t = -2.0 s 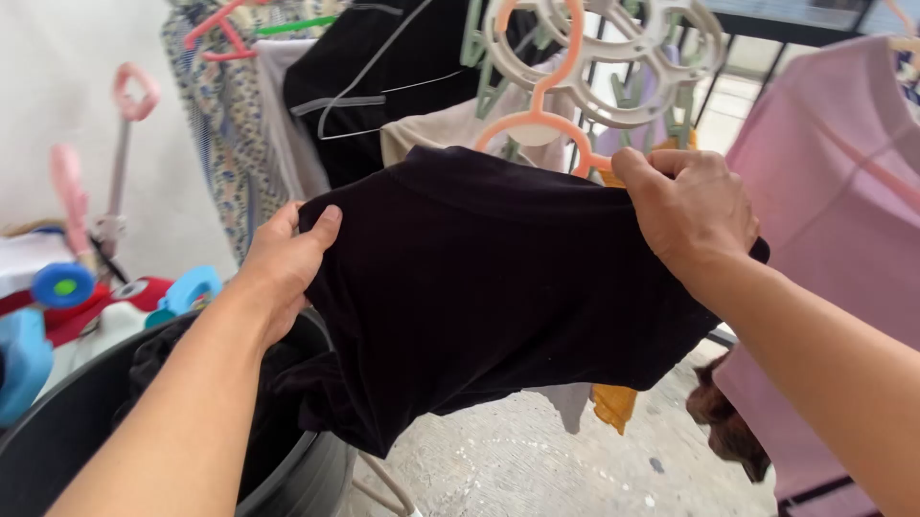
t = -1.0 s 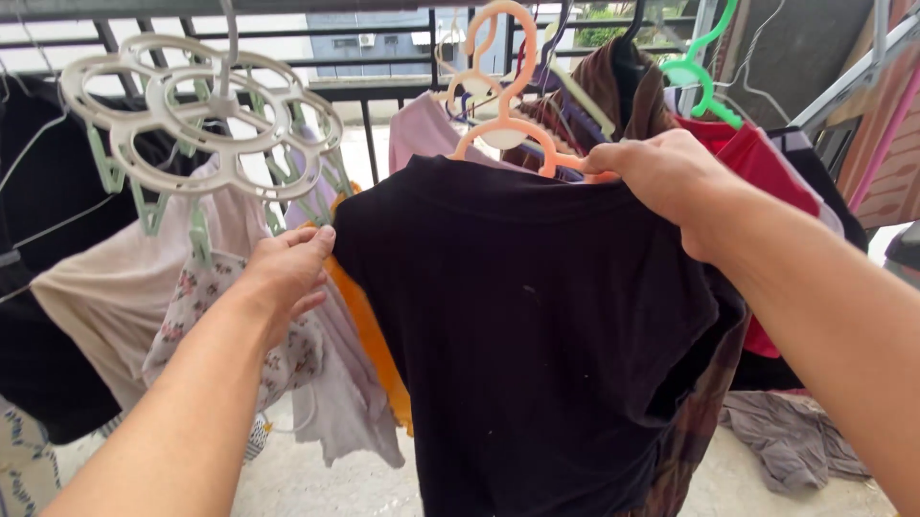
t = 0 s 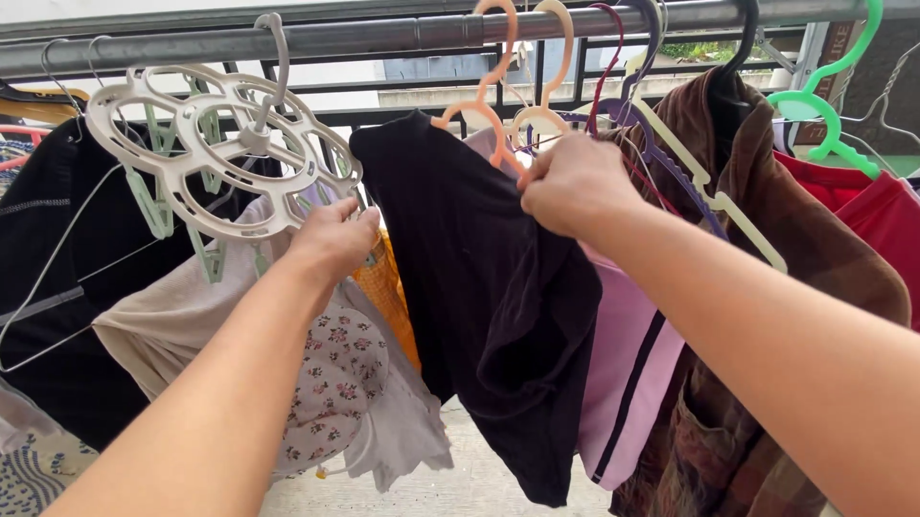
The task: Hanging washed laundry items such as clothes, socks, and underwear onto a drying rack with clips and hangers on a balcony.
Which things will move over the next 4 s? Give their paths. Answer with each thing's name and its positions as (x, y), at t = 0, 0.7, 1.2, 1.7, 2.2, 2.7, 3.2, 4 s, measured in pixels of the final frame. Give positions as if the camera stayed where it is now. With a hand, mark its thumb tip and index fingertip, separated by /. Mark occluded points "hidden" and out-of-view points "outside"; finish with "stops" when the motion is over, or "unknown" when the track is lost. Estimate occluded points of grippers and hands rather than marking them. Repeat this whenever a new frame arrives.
black shirt on peach hanger: (489, 294) (558, 316) (530, 299) (496, 334) (496, 334) (496, 334) hidden hidden
white round clip hanger: (226, 148) (236, 153) (283, 154) (283, 154) (283, 154) hidden hidden hidden
left hand: (376, 209)/(363, 199) (367, 261)/(364, 234) (384, 233)/(368, 219) (379, 248)/(366, 238) (221, 375)/(212, 371) outside outside outside
right hand: (535, 204)/(526, 194) (572, 157)/(563, 145) (525, 162)/(533, 144) (513, 233)/(491, 164) (326, 407)/(309, 342) outside outside outside

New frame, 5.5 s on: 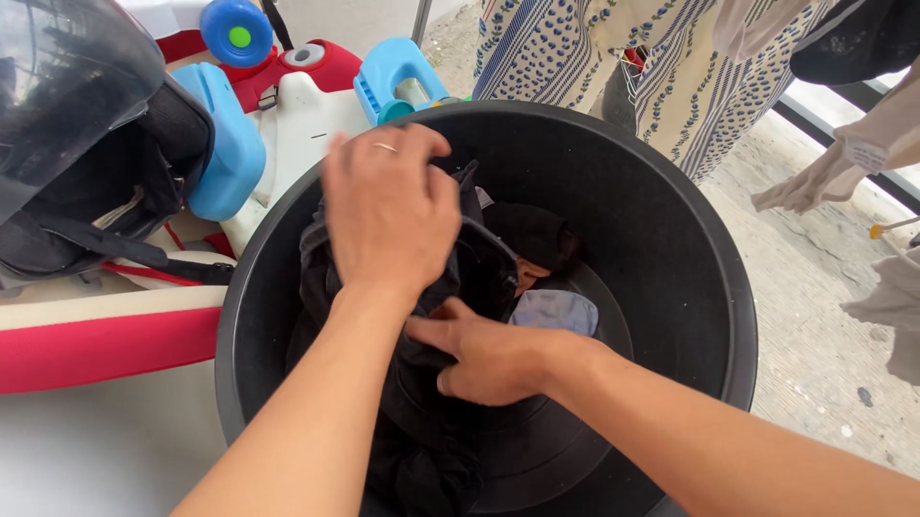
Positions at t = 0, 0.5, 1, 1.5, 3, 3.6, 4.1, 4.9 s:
black jeans: (417, 366) (435, 339) (424, 350) (403, 355) (417, 345) (542, 472) stops
light blue striped sock: (555, 312) (543, 341) (546, 335) (538, 337) (591, 290) (629, 269) (600, 250) (697, 164)
black sock with yellow cartoon: (529, 233) (529, 233) (529, 233) (529, 233) hidden hidden (495, 296) (368, 179)
brown underwear: (529, 273) (529, 273) (529, 273) (529, 273) (532, 171) (515, 166) (490, 139) (609, 288)
light blue striped sock: hidden hidden hidden hidden (540, 280) (538, 302) (547, 301) (562, 299)
left hand: (415, 166)/(423, 147) (492, 285)/(450, 250) (472, 253)/(396, 259) (409, 296)/(380, 206) (427, 221)/(410, 217) (466, 112)/(482, 139) (434, 106)/(434, 122) (238, 77)/(313, 82)
right hand: (451, 385)/(400, 319) (546, 315)/(510, 317) (560, 299)/(534, 265) (544, 321)/(525, 250) (559, 241)/(528, 199) (592, 203)/(559, 169) (566, 188)/(557, 135) (685, 114)/(636, 119)

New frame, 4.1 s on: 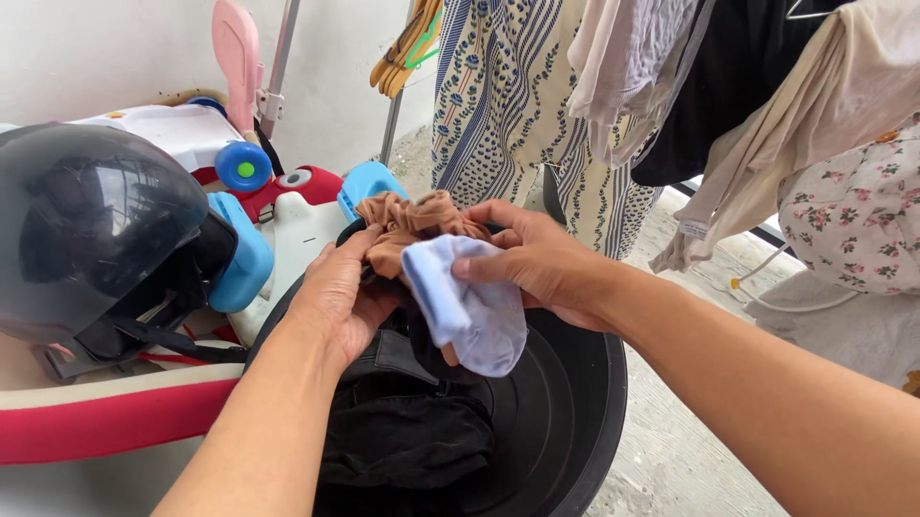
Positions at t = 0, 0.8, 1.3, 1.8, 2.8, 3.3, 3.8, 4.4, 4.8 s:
light blue striped sock: (471, 302) (540, 241) (512, 280) (489, 238) outside outside (860, 121) (896, 82) outside
black sock with yellow cartoon: (428, 342) (332, 266) (392, 264) (415, 244) (781, 164) (874, 158) (690, 170) (706, 132) (727, 140)
brown underwear: (414, 233) (521, 330) (479, 339) (490, 364) (490, 364) (490, 364) hidden hidden hidden
left hand: (371, 217)/(379, 223) (244, 212)/(293, 207) (379, 212)/(339, 203) (394, 184)/(373, 195) (919, 132)/(854, 137) outside (879, 51)/(855, 29) outside outside
right hand: (452, 264)/(454, 228) (538, 207)/(508, 213) (485, 194)/(469, 251) (489, 189)/(460, 203) outside/(908, 154) outside outside outside outside

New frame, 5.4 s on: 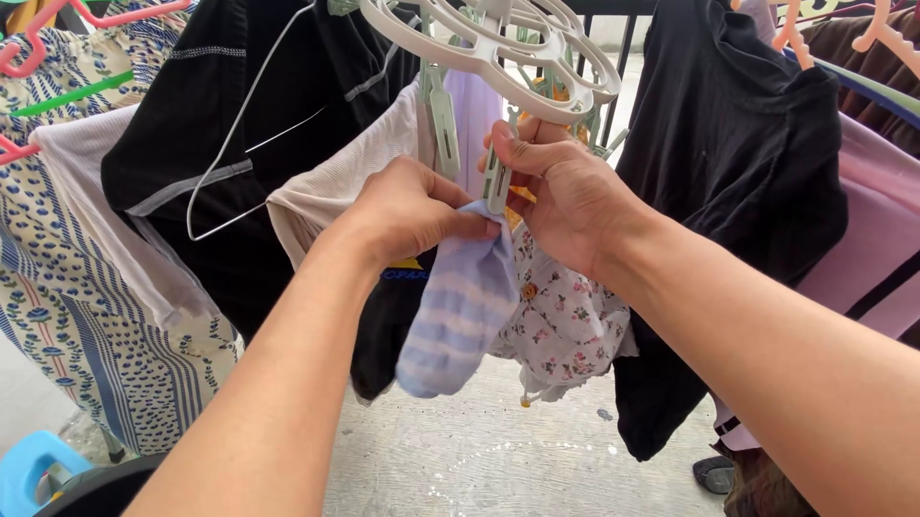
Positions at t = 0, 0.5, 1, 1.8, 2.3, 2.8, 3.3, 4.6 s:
white round clip hanger: (496, 43) (502, 45) (480, 42) (489, 40) (492, 48) (503, 55) (495, 52) (452, 6)
light blue striped sock: (460, 302) (505, 303) (571, 297) (560, 289) (506, 271) stops
black sock with yellow cartoon: (385, 323) (455, 335) (481, 330) (448, 317) (425, 309) (443, 291) (437, 302) (470, 205)
left hand: (490, 242)/(475, 219) (495, 180)/(479, 202) (449, 221)/(456, 174) (486, 165)/(459, 166) (487, 188)/(483, 185) (451, 215)/(430, 194) (445, 195)/(410, 166) (380, 26)/(364, 55)
right hand: (497, 126)/(508, 132) (502, 124)/(516, 152) (520, 142)/(503, 168) (552, 175)/(565, 160) (442, 106)/(469, 132) (461, 105)/(468, 119) (465, 108)/(476, 129) (510, 11)/(517, 80)

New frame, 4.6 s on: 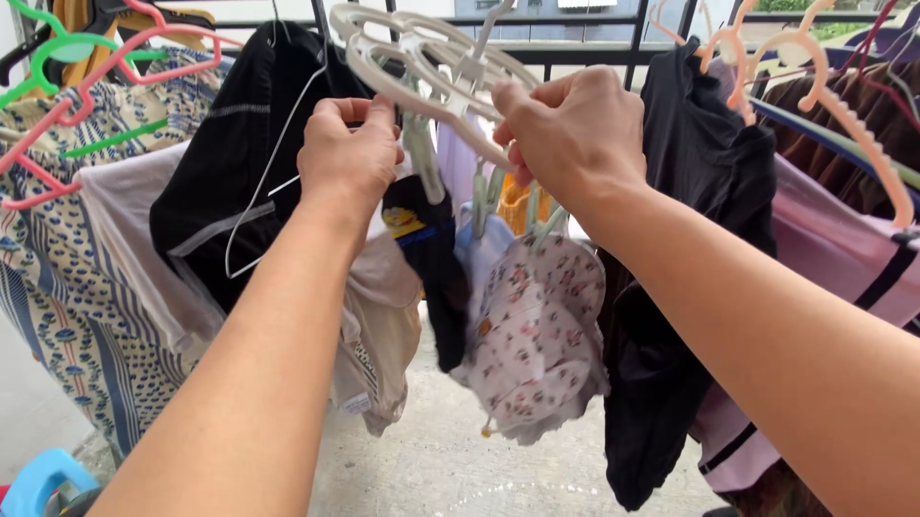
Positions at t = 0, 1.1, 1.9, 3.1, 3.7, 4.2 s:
white round clip hanger: (453, 79) (442, 68) (431, 183) (420, 148) (463, 148) (465, 152)
left hand: (393, 95)/(380, 116) (333, 83)/(370, 71) (279, 152)/(373, 159) (260, 136)/(375, 145) (356, 146)/(373, 240) (377, 169)/(384, 150)
right hand: (497, 88)/(507, 139) (549, 84)/(542, 87) (548, 172)/(540, 172) (520, 125)/(500, 137) (569, 135)/(546, 139) (584, 140)/(558, 143)

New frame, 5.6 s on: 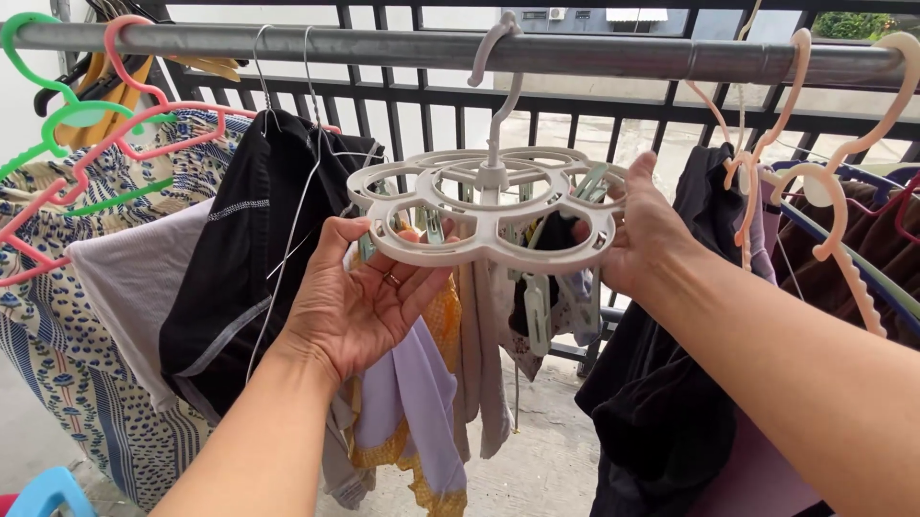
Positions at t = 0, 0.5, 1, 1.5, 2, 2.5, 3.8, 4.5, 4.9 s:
white round clip hanger: (492, 198) (511, 172) (488, 218) (488, 218) (488, 218) hidden hidden hidden hidden
left hand: (364, 213)/(430, 230) (369, 204)/(419, 223) (355, 286)/(388, 290) (282, 382)/(322, 377) (100, 493)/(128, 482) outside outside (28, 491)/(72, 513) (176, 473)/(169, 457)
right hand: (654, 158)/(588, 177) (699, 145)/(602, 164) (618, 268)/(593, 278) (429, 389)/(426, 384) (206, 462)/(218, 463) outside outside (96, 515)/outside (292, 508)/(288, 484)

